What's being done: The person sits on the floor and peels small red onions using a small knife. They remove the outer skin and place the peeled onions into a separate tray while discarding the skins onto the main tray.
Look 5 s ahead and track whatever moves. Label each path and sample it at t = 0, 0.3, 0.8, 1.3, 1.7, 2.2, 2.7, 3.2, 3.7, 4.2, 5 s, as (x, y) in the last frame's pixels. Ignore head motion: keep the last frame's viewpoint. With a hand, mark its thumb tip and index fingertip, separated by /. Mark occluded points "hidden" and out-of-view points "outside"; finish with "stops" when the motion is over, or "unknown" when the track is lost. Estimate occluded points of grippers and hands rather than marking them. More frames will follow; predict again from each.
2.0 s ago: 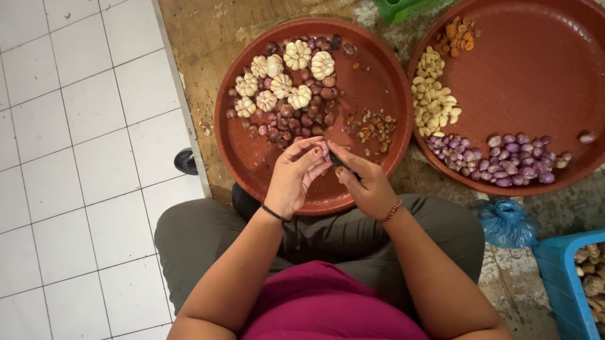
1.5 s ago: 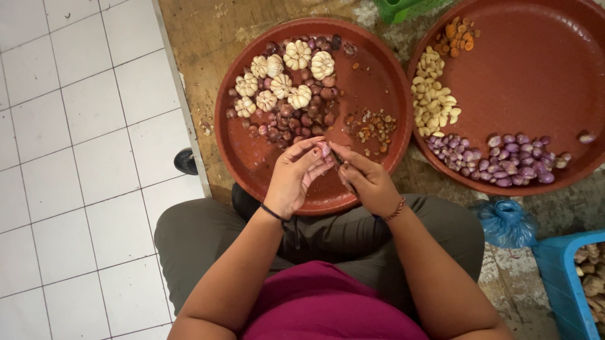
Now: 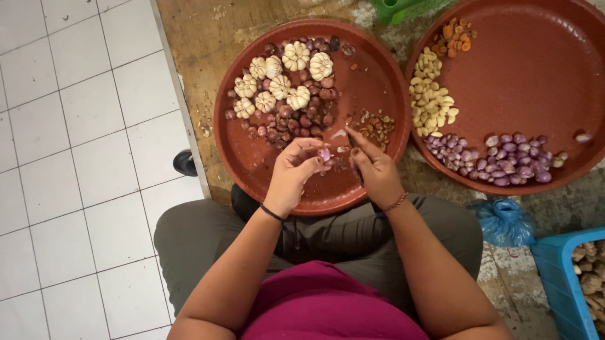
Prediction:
small knife with black and blue handle: (357, 170) (341, 166) (336, 160) (338, 160) (349, 166) (356, 163) (342, 165) (338, 160) (341, 160) (347, 159) (349, 180)
left hand: (319, 159)/(320, 145) (318, 153)/(316, 141) (320, 155)/(319, 145) (319, 153)/(318, 139) (323, 156)/(325, 143) (316, 151)/(323, 136) (316, 150)/(322, 139) (318, 150)/(324, 139) (320, 153)/(327, 140) (319, 154)/(322, 143) (324, 154)/(315, 131)
right hand: (355, 153)/(348, 131) (340, 170)/(339, 145) (339, 169)/(331, 142) (340, 168)/(332, 144) (350, 163)/(341, 138) (355, 157)/(350, 132) (341, 170)/(337, 143) (340, 168)/(333, 140) (344, 166)/(336, 143) (349, 163)/(341, 138) (346, 166)/(333, 145)

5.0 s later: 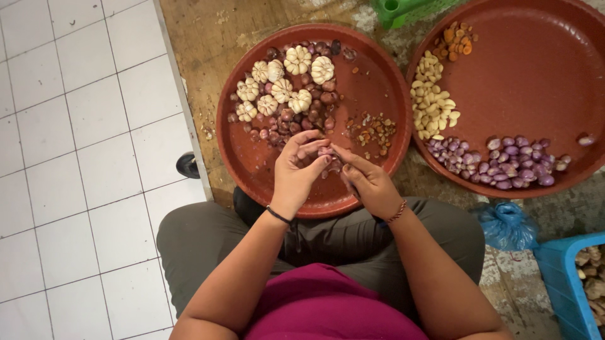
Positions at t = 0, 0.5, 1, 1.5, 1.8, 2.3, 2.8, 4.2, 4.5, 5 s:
small knife with black and blue handle: (351, 183) (353, 183) (363, 183) (354, 171) (341, 168) (342, 167) (344, 172) (356, 190) (358, 190) (341, 167)
left hand: (325, 156)/(316, 134) (326, 162)/(319, 134) (324, 163)/(322, 150) (323, 160)/(321, 147) (325, 162)/(323, 148) (326, 162)/(323, 149) (327, 160)/(324, 148) (328, 160)/(326, 148) (328, 160)/(327, 149) (322, 157)/(322, 144)
right hand: (348, 169)/(334, 148) (350, 166)/(338, 144) (357, 156)/(351, 133) (347, 172)/(344, 137) (344, 176)/(337, 144) (347, 171)/(336, 149) (346, 173)/(336, 149) (348, 171)/(335, 152) (349, 168)/(338, 146) (342, 175)/(338, 141)

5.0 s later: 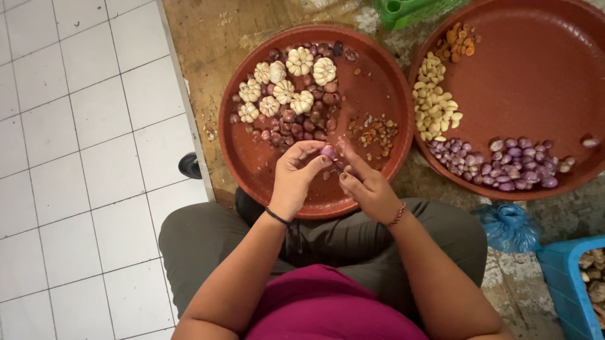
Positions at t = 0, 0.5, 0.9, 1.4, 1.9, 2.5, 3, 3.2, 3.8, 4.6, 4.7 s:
small knife with black and blue handle: (343, 168) (342, 168) (345, 168) (364, 189) (370, 209) (329, 188) (296, 171) (295, 175) (292, 155) (309, 215) (307, 213)
small purple onion: (327, 151) (329, 152) (329, 152) (329, 150) (323, 146) (432, 141) (496, 149) (523, 152) outside stops
round terracotta-colored tray of peeled onions and garlic: (516, 97) (516, 97) (516, 97) (516, 97) (516, 97) (516, 97) (516, 97) (516, 97) (516, 97) (503, 105) (504, 105)
left hand: (323, 158)/(324, 145) (327, 159)/(326, 148) (328, 159)/(327, 148) (321, 156)/(325, 145) (309, 149)/(318, 139) (394, 123)/(408, 127) (512, 139)/(504, 141) (539, 146)/(529, 140) (430, 156)/(440, 142) (406, 172)/(409, 170) (405, 167)/(410, 167)
right hand: (344, 176)/(340, 142) (344, 176)/(339, 146) (346, 172)/(338, 150) (357, 163)/(348, 139) (345, 155)/(337, 155) (321, 164)/(324, 141) (293, 179)/(295, 160) (292, 180)/(293, 162) (293, 170)/(293, 155) (286, 166)/(285, 155) (286, 166)/(284, 155)

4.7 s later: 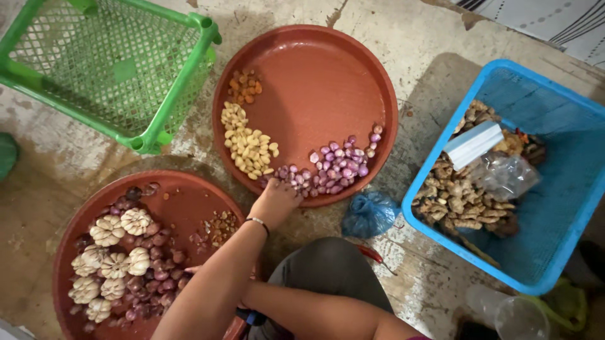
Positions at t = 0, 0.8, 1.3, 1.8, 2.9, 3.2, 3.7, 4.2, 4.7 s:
small knife with black and blue handle: (246, 314) (211, 305) (187, 299) hidden hidden hidden hidden (214, 275) (275, 233)
round terracotta-colored tray of peeled onions and garlic: (305, 116) (284, 104) (286, 105) (285, 118) (285, 123) (285, 124) (288, 122) (282, 121) (282, 121)
left hand: (291, 202)/(296, 198) (215, 167)/(216, 168) (331, 188)/(329, 184) (289, 217)/(290, 213) (304, 194)/(309, 190) (301, 197)/(306, 190) (300, 203)/(306, 196) (171, 244)/(166, 221) (182, 339)/(174, 329)
right hand: (192, 296)/(185, 286) (180, 317)/(173, 311) (180, 322)/(171, 314) outside/(174, 330) (189, 334)/(177, 317) (187, 337)/(175, 318) (192, 339)/(178, 319) (205, 283)/(194, 257) (244, 201)/(242, 211)

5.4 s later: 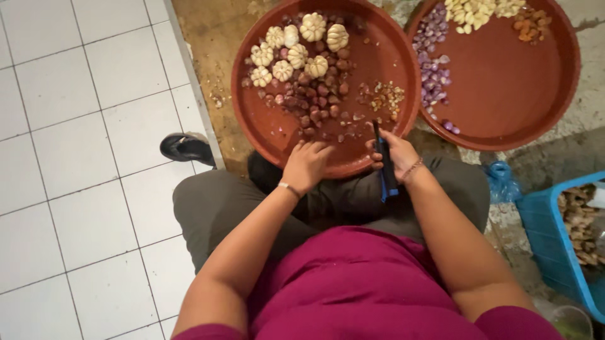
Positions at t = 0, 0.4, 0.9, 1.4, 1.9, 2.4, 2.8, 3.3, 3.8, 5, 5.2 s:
small knife with black and blue handle: (385, 164) (374, 167) (377, 145) (354, 115) (349, 119) (349, 120) (346, 119) (345, 120) (357, 147) (347, 121) (345, 118)
small reddish onion: hidden hidden (327, 120) (336, 105) (336, 108) (334, 109) (335, 110) (334, 112) (338, 111) (332, 107) (333, 108)
left hand: (324, 157)/(332, 147) (333, 136)/(337, 135) (334, 120)/(334, 112) (335, 104)/(334, 95) (334, 108)/(332, 102) (330, 108)/(329, 102) (329, 108)/(329, 104) (330, 110)/(330, 106) (332, 109)/(333, 104) (331, 112)/(334, 96) (331, 113)/(334, 97)
right hand: (377, 126)/(363, 122) (372, 128)/(360, 123) (382, 108)/(371, 87) (354, 121)/(358, 89) (351, 127)/(350, 97) (349, 126)/(347, 97) (347, 126)/(343, 102) (347, 126)/(343, 105) (350, 122)/(342, 107) (347, 128)/(342, 100) (347, 128)/(341, 101)

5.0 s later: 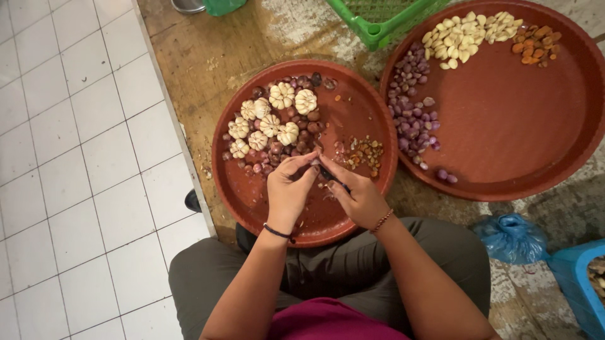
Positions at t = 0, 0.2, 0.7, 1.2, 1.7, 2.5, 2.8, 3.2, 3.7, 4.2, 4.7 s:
small knife with black and blue handle: (330, 177) (328, 174) (330, 177) (329, 180) (326, 177) (344, 200) (350, 204) (350, 203) (348, 203) (331, 172) (329, 179)
right hand: (331, 184)/(322, 156) (332, 183)/(323, 157) (331, 186)/(323, 156) (330, 189)/(324, 155) (329, 187)/(320, 159) (337, 180)/(324, 160) (340, 175)/(326, 157) (340, 176)/(326, 156) (340, 176)/(328, 155) (337, 176)/(328, 151) (329, 185)/(320, 155)

